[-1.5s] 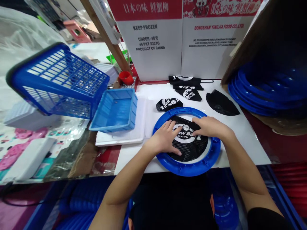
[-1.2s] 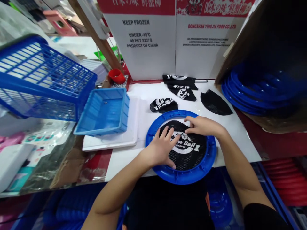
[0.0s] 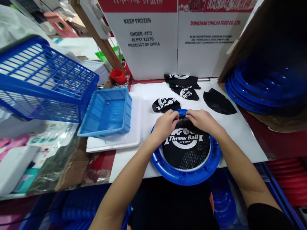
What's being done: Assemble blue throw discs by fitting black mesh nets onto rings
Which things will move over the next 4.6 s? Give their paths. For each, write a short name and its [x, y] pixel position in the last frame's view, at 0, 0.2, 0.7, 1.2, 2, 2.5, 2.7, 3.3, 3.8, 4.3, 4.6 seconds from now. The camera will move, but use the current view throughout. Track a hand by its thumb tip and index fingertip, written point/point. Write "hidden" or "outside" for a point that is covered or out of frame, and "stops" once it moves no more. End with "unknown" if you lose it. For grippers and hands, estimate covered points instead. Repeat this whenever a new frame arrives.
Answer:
left hand: [177, 119]/[178, 120] [177, 119]/[181, 117] [176, 118]/[181, 115] [176, 117]/[177, 114] [175, 136]/[177, 126] [182, 149]/[182, 153] [181, 155]/[183, 158] [182, 165]/[186, 163] [178, 173]/[183, 174] [177, 176]/[183, 179] [178, 175]/[183, 178]
right hand: [187, 116]/[186, 118] [186, 115]/[186, 116] [186, 113]/[185, 115] [188, 114]/[187, 116] [187, 109]/[190, 116] [190, 159]/[188, 152] [191, 159]/[188, 158] [187, 164]/[184, 158] [192, 171]/[184, 173] [193, 174]/[187, 179] [193, 175]/[188, 181]

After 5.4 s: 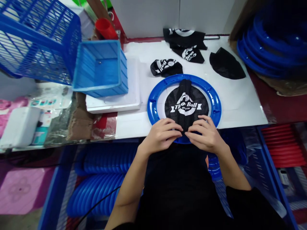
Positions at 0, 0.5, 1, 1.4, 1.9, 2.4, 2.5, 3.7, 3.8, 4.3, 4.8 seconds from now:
blue plastic ring: [184, 109] [185, 109] [188, 118] [188, 118] [185, 118] [186, 118] [186, 118] [182, 120] [184, 124] [185, 129] [185, 133]
black mesh net with Throw Ball logo: [186, 106] [186, 106] [186, 113] [186, 116] [184, 116] [183, 115] [183, 116] [181, 117] [183, 120] [184, 127] [185, 129]
left hand: [179, 133]/[182, 136] [178, 133]/[180, 137] [170, 112]/[166, 106] [162, 108]/[163, 109] [159, 107]/[157, 107] [156, 107]/[161, 103] [156, 107]/[161, 103] [158, 115]/[159, 112] [160, 121]/[160, 125] [183, 100]/[186, 101] [183, 98]/[181, 98]
right hand: [189, 135]/[183, 138] [191, 135]/[185, 139] [186, 127]/[182, 130] [164, 103]/[166, 106] [161, 101]/[159, 99] [157, 98]/[157, 100] [157, 97]/[157, 99] [195, 109]/[197, 109] [205, 113]/[206, 113] [191, 102]/[192, 104] [186, 104]/[181, 101]

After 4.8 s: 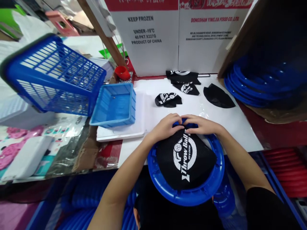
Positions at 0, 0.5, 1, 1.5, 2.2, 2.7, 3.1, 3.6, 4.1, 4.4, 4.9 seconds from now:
left hand: [183, 126]/[181, 126] [179, 123]/[181, 125] [181, 123]/[183, 126] [182, 122]/[184, 125] [183, 121]/[183, 126] [183, 121]/[183, 125] [183, 121]/[183, 125] [183, 123]/[186, 126] [185, 128]/[189, 128] [185, 128]/[190, 129] [181, 131]/[185, 126]
right hand: [186, 132]/[182, 129] [185, 126]/[188, 125] [188, 125]/[189, 126] [190, 124]/[191, 127] [189, 123]/[192, 127] [189, 123]/[192, 126] [189, 123]/[191, 126] [190, 124]/[191, 127] [190, 126]/[190, 128] [191, 126]/[191, 129] [193, 125]/[193, 128]

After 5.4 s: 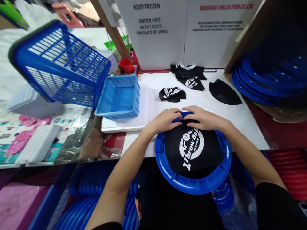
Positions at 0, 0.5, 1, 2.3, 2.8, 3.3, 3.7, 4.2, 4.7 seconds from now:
left hand: [180, 123]/[180, 122] [179, 132]/[180, 126] [183, 129]/[182, 126] [176, 119]/[172, 121] [176, 117]/[173, 121] [173, 118]/[171, 121] stops
right hand: [188, 124]/[183, 122] [186, 129]/[179, 124] [191, 126]/[190, 125] [190, 115]/[191, 117] stops

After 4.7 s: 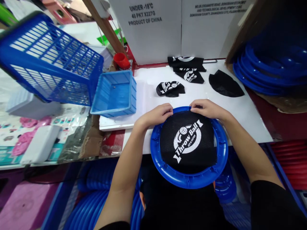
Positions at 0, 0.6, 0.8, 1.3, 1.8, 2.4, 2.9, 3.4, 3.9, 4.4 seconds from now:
left hand: [172, 113]/[170, 116] [174, 113]/[172, 117] [179, 113]/[176, 114] [179, 112]/[178, 114] [178, 111]/[177, 114] [178, 111]/[178, 114] [178, 112]/[176, 114] [177, 112]/[175, 114] [177, 113]/[177, 115] [182, 116]/[180, 116]
right hand: [190, 110]/[192, 112] [190, 111]/[192, 113] [190, 110]/[191, 112] [192, 112]/[192, 114] [182, 111]/[183, 113] [181, 110]/[182, 113] [182, 112]/[183, 115] stops

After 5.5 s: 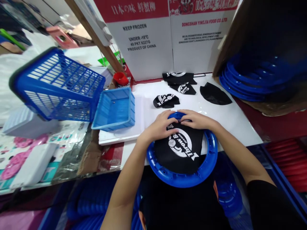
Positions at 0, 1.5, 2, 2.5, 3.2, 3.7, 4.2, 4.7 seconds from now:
left hand: [178, 131]/[178, 124] [170, 123]/[169, 125] [170, 121]/[170, 123] [169, 121]/[170, 122] [170, 122]/[170, 123] [171, 122]/[171, 121] [168, 122]/[171, 121] [164, 128]/[165, 123]
right hand: [181, 123]/[179, 124] [187, 122]/[191, 121] [188, 119]/[193, 119] [189, 119]/[192, 119] [190, 120]/[192, 119] [187, 119]/[187, 119] [183, 121]/[181, 123] [184, 118]/[186, 121]

